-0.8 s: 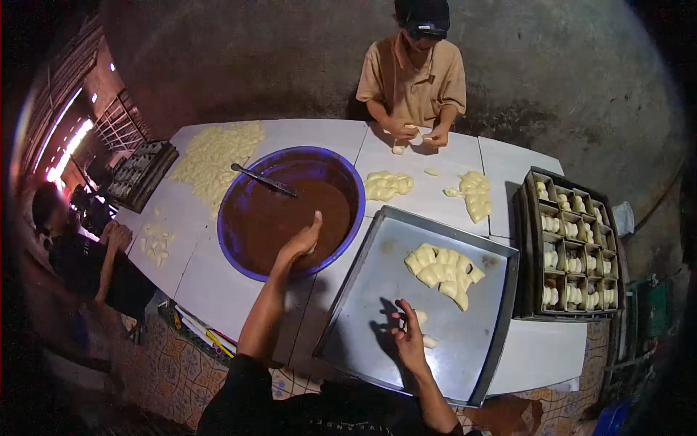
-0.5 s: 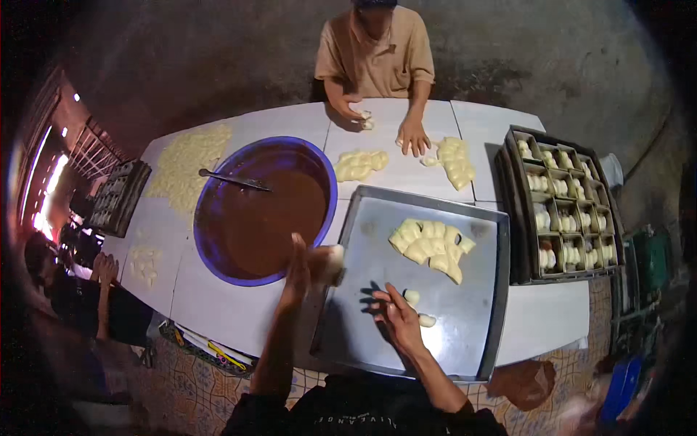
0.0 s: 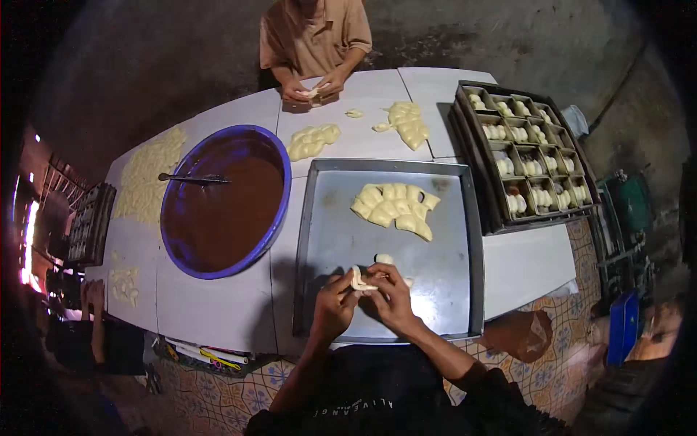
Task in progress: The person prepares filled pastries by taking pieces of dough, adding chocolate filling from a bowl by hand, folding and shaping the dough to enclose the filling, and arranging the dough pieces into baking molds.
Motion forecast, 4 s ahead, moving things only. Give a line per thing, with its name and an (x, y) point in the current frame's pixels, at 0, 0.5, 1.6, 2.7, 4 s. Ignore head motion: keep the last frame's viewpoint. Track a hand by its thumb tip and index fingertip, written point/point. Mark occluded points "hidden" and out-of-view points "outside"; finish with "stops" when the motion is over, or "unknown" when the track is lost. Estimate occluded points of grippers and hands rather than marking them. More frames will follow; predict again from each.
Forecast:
small filled dough piece: (362, 281) (375, 306) (383, 284) stops
pale dough piece: (408, 223) (408, 223) (427, 252) (357, 289) (255, 231)
left hand: (358, 288)/(354, 268) (373, 299)/(369, 298) (356, 297)/(360, 294) (337, 276)/(367, 271) (247, 194)/(264, 224)
right hand: (369, 288)/(367, 272) (379, 294)/(379, 276) (421, 259)/(428, 257) (403, 287)/(406, 260) (372, 282)/(365, 247)

